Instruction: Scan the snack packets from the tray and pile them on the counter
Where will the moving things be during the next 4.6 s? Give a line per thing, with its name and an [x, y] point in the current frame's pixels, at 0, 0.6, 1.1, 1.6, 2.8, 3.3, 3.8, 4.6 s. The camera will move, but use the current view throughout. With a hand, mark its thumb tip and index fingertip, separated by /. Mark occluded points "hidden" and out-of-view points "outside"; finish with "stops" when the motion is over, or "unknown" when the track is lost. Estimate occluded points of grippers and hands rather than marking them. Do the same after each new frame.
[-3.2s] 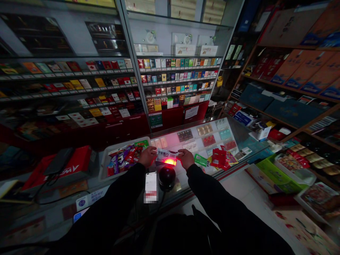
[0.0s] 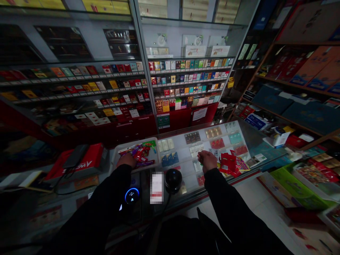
long purple snack packet: hidden hidden [149, 151] [170, 158] [173, 161] [174, 160] [171, 163] [177, 164]
left hand: [139, 158]/[137, 156] [131, 163]/[126, 163] [146, 158]/[147, 152] [163, 161]/[167, 156] [162, 158]/[159, 155] [162, 157]/[161, 152] [161, 159]/[160, 154] [168, 157]/[165, 154]
right hand: [200, 153]/[203, 152] [190, 157]/[193, 156] [180, 158]/[180, 158] [178, 155]/[180, 156] [185, 162]/[185, 158] [185, 162]/[184, 158] [181, 167]/[181, 163] [188, 165]/[188, 166]

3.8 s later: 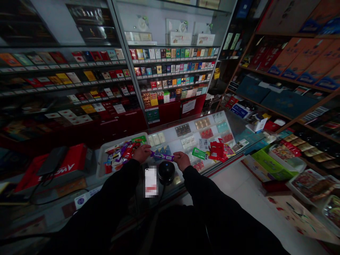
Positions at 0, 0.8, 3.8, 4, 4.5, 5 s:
long purple snack packet: [162, 156] [168, 156] [202, 163] stops
small yellow and black snack packet: hidden hidden hidden [128, 147] [161, 151] [166, 153]
left hand: [152, 153]/[151, 149] [159, 151]/[156, 148] unknown
right hand: [173, 159]/[173, 155] [179, 157]/[180, 157] [199, 162]/[199, 163] [188, 157]/[188, 159] [161, 152]/[161, 152] [172, 149]/[173, 151]

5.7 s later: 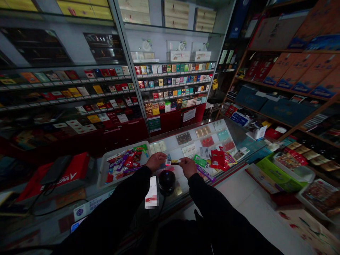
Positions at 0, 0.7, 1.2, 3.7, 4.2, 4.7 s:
long purple snack packet: hidden hidden hidden hidden [138, 156] [163, 167]
right hand: [180, 163]/[179, 162] [180, 167]/[179, 166] [183, 166]/[184, 165] [195, 177]/[194, 176] [181, 170]/[181, 170] [175, 157]/[173, 162]

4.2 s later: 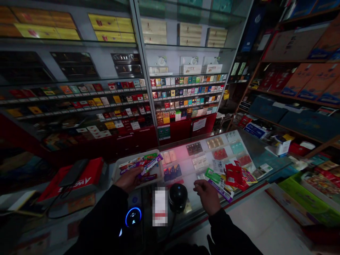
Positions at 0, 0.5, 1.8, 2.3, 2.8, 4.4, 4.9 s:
long purple snack packet: [151, 165] [177, 180] [187, 177] [186, 179] [187, 179] hidden [220, 189]
left hand: [145, 168]/[145, 170] [167, 183]/[168, 178] [176, 175]/[174, 172] [176, 177]/[176, 173] [177, 175]/[176, 172] [174, 183]/[171, 181] [149, 166]/[149, 165]
right hand: [196, 184]/[195, 184] [190, 170]/[187, 175] [200, 177]/[199, 176] [200, 181]/[200, 180] [200, 180]/[201, 180] unknown

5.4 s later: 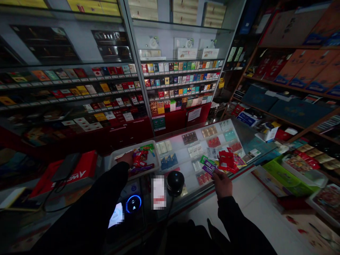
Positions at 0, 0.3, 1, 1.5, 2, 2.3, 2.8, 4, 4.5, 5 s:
long purple snack packet: hidden hidden [132, 152] [162, 160] [173, 161] [174, 163] [173, 162] [174, 165] [194, 170] [209, 179]
left hand: [134, 159]/[135, 154] [136, 160]/[136, 157] [127, 153]/[126, 145] [154, 162]/[151, 154] [163, 159]/[164, 160] [163, 161]/[163, 158] [163, 158]/[160, 155] [164, 160]/[163, 156] [172, 162]/[169, 159] [171, 184]/[169, 181]
right hand: [214, 173]/[214, 171] [208, 179]/[207, 178] [194, 168]/[194, 167] [180, 169]/[178, 156] [187, 161]/[186, 158] [188, 162]/[187, 160] [186, 163]/[187, 161] [185, 167]/[186, 165] [204, 176]/[206, 176] [217, 186]/[219, 187]

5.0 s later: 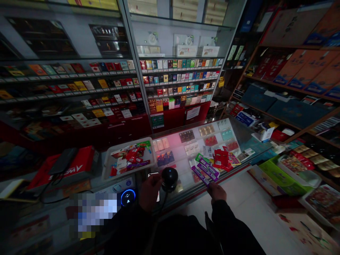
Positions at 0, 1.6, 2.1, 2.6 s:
left hand: [164, 179]/[162, 177] [132, 163]/[124, 160] [124, 156]/[117, 157] [158, 156]/[154, 155]

